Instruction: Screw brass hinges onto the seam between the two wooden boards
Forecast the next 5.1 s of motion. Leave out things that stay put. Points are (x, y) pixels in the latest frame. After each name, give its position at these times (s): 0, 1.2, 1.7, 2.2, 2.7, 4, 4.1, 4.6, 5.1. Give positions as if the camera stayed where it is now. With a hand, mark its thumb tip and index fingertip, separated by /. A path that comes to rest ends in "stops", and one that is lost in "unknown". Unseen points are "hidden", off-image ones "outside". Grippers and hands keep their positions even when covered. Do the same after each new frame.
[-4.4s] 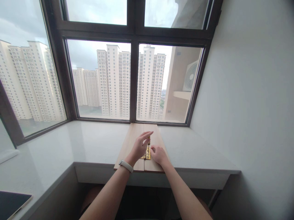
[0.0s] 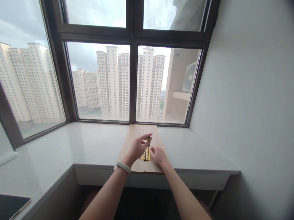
yellow and black screwdriver: (149, 144) (136, 137) (132, 138) (134, 139) (141, 140) (142, 141) (143, 142) (142, 144) (143, 144)
left hand: (151, 141)/(153, 134) (137, 135)/(136, 129) (133, 136)/(132, 130) (134, 137)/(134, 129) (141, 139)/(141, 130) (144, 139)/(145, 132) (145, 139)/(145, 132) (143, 148)/(145, 146) (144, 149)/(145, 145)
right hand: (152, 150)/(150, 152) (147, 152)/(150, 156) (145, 144)/(145, 145) (139, 135)/(139, 135) (138, 141)/(138, 140) (142, 141)/(145, 139) (144, 136)/(148, 135) (141, 138)/(142, 139) (142, 138)/(144, 139)

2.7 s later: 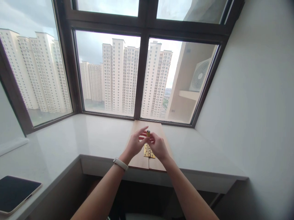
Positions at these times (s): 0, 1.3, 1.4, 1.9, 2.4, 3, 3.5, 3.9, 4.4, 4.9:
left hand: (149, 137)/(149, 128) (152, 136)/(152, 130) (152, 137)/(152, 130) (150, 145)/(151, 143) (151, 147)/(151, 142) (148, 175)/(147, 145) (152, 173)/(147, 146) stops
right hand: (145, 138)/(145, 137) (150, 138)/(152, 136) (152, 134)/(155, 133) (148, 135)/(149, 136) (149, 135)/(151, 136) (148, 136)/(150, 136) (148, 136)/(149, 137) stops

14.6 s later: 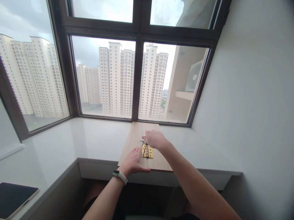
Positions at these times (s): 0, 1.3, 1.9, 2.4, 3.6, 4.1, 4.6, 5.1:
left hand: (150, 172)/(145, 148) (151, 173)/(145, 148) (151, 172)/(145, 148) (150, 173)/(144, 148) (150, 172)/(145, 149) (150, 172)/(145, 149) (150, 172)/(145, 149) (146, 157)/(145, 149)
right hand: (143, 137)/(147, 138) (144, 139)/(146, 138) (143, 138)/(147, 138) (142, 138)/(148, 139) (142, 138)/(146, 138) (141, 138)/(147, 138) (143, 138)/(146, 138) (148, 143)/(145, 140)

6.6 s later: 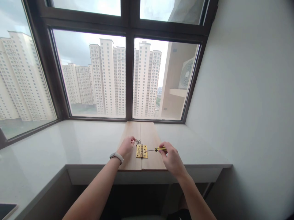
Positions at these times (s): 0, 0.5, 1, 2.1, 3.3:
yellow and black screwdriver: (158, 150) (154, 150) (147, 145) stops
left hand: (133, 142)/(136, 141) (130, 149)/(132, 148) (145, 175)/(142, 152) (146, 173)/(144, 153) (146, 173)/(144, 153)
right hand: (161, 149)/(159, 149) (156, 148)/(155, 150) (145, 141)/(149, 141) (143, 144)/(144, 142) (141, 143)/(145, 142)

